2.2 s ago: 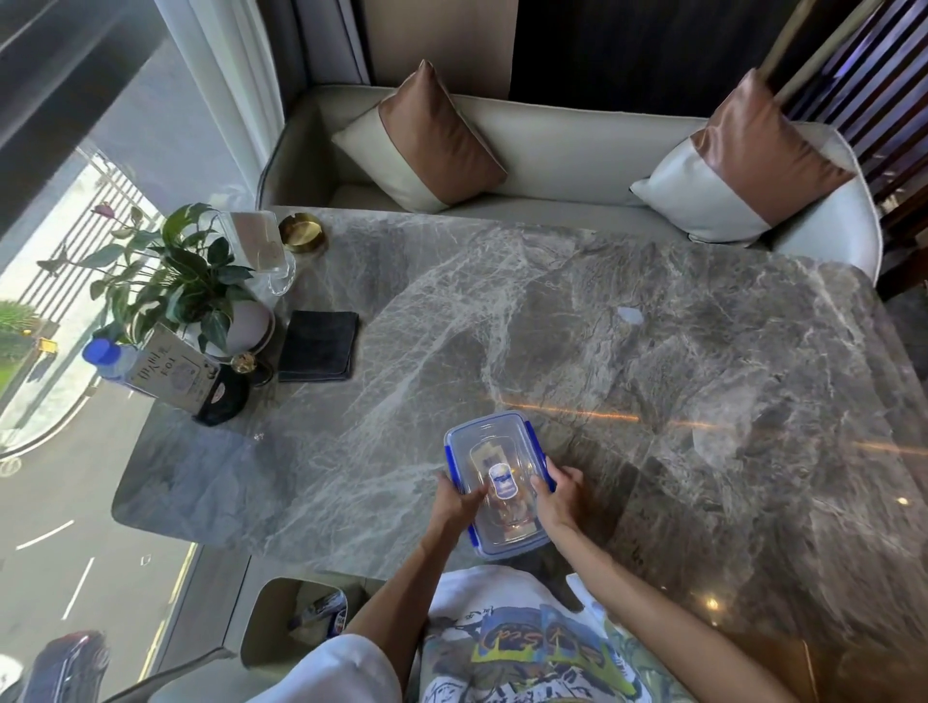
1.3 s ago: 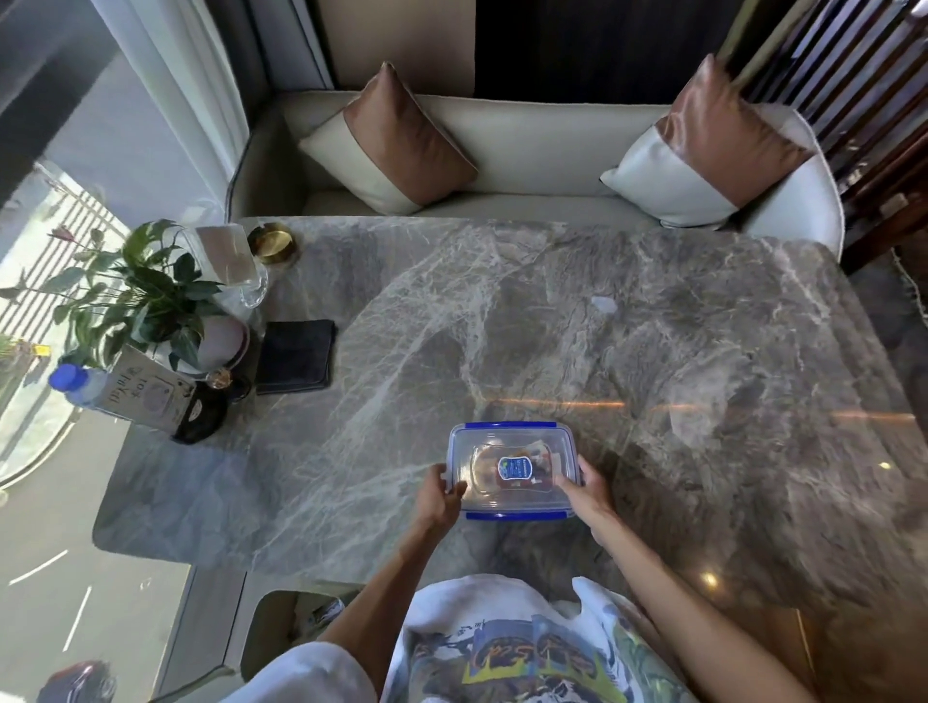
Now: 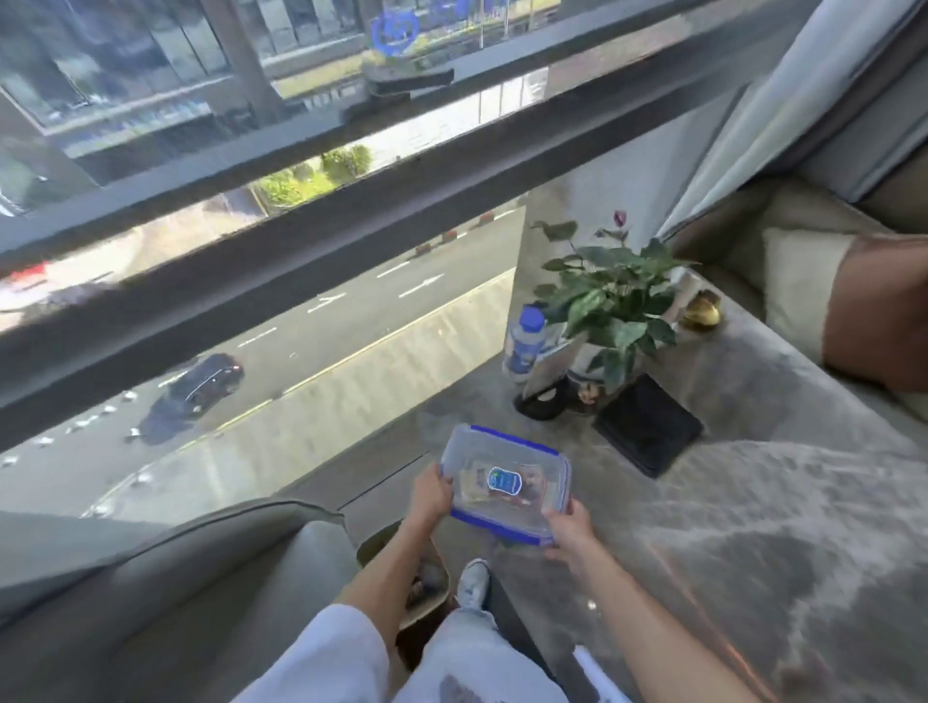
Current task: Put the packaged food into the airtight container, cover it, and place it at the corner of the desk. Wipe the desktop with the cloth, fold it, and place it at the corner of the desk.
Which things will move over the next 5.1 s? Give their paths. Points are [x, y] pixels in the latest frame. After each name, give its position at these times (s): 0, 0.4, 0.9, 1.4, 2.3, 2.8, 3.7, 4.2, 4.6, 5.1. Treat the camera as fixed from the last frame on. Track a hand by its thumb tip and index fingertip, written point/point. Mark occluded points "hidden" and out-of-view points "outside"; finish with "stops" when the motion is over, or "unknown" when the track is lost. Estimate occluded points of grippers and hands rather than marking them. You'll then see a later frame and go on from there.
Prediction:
clear plastic food container with blue clips: [505, 484] [500, 465] [494, 462] [488, 456] [465, 447] [465, 447] [465, 447] [465, 447] hidden hidden
dark gray folded cloth: [648, 425] [648, 425] [648, 425] [648, 425] [648, 425] [655, 427] [754, 493] outside outside outside
left hand: [447, 478]/[448, 481] [445, 420]/[455, 412] [485, 436]/[472, 404] [497, 461]/[478, 409] [648, 457]/[638, 473] [643, 408]/[634, 385] [799, 511]/[799, 499] outside outside outside
right hand: [540, 506]/[548, 502] [510, 491]/[516, 497] [533, 479]/[548, 439] [530, 486]/[543, 442] [747, 522]/[739, 514] [675, 448]/[681, 451] [819, 485]/[773, 484] outside outside outside

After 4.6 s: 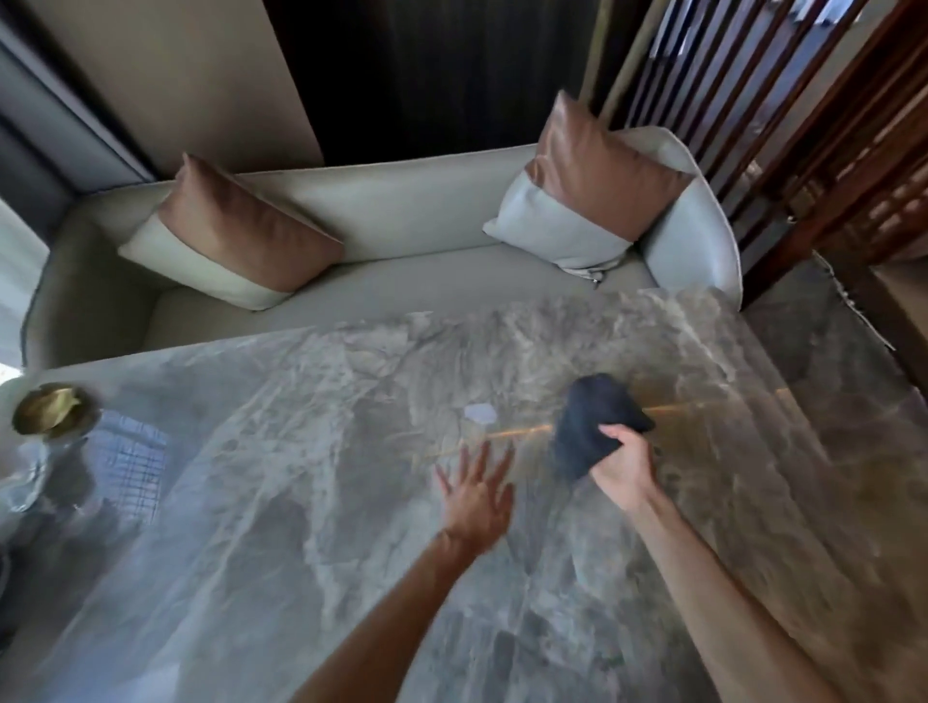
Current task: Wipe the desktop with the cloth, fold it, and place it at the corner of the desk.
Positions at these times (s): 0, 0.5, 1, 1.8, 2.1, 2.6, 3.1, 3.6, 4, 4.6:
dark gray folded cloth: [597, 423] [581, 368] [475, 408] [499, 437] [445, 447] [457, 461] [483, 477] [439, 443] [441, 579] [321, 655]
left hand: [508, 484]/[508, 447] [412, 467]/[397, 433] [396, 462]/[382, 428] [389, 464]/[375, 432] [388, 464]/[372, 432] [387, 464]/[371, 432] [388, 463]/[371, 432] [387, 463]/[366, 431] [360, 490]/[333, 465] [253, 687]/[290, 660]
right hand: [597, 435]/[584, 424] [568, 366]/[573, 363] [443, 430]/[437, 397] [467, 455]/[464, 426] [409, 478]/[404, 444] [426, 496]/[418, 464] [457, 513]/[445, 481] [417, 484]/[400, 454] [421, 618]/[406, 602] [324, 575]/[285, 613]

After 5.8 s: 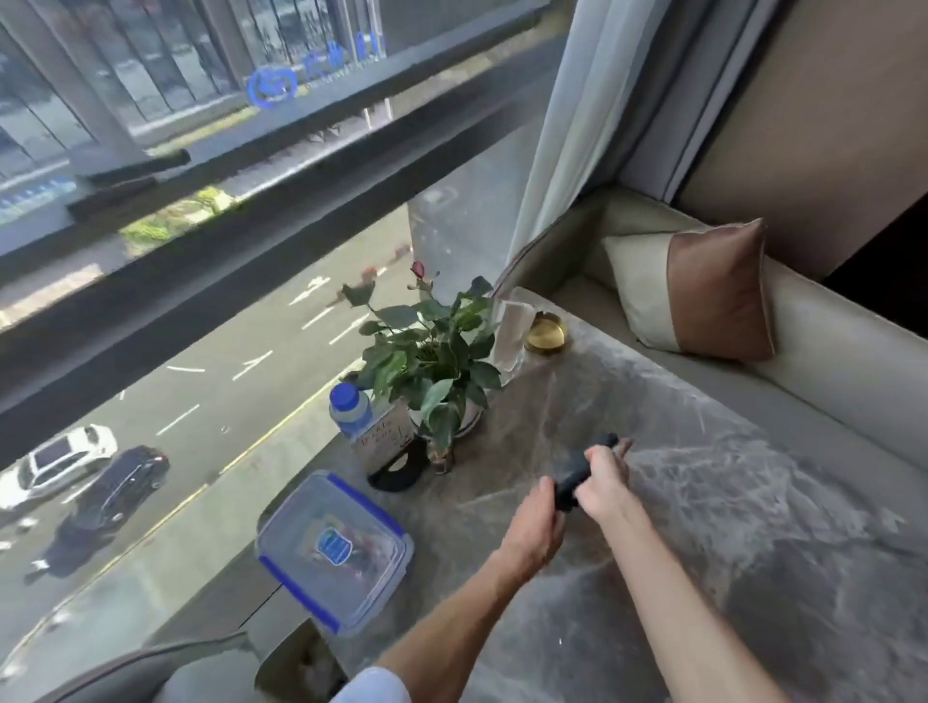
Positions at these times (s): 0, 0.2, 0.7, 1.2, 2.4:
dark gray folded cloth: [583, 473] [542, 481] [534, 480] [511, 455] [511, 456]
left hand: [554, 512]/[554, 505] [520, 483]/[523, 479] [502, 475]/[501, 480] [482, 462]/[475, 445] [477, 466]/[472, 468]
right hand: [586, 459]/[617, 437] [546, 430]/[572, 406] [528, 438]/[537, 427] [510, 415]/[512, 406] [534, 429]/[541, 428]

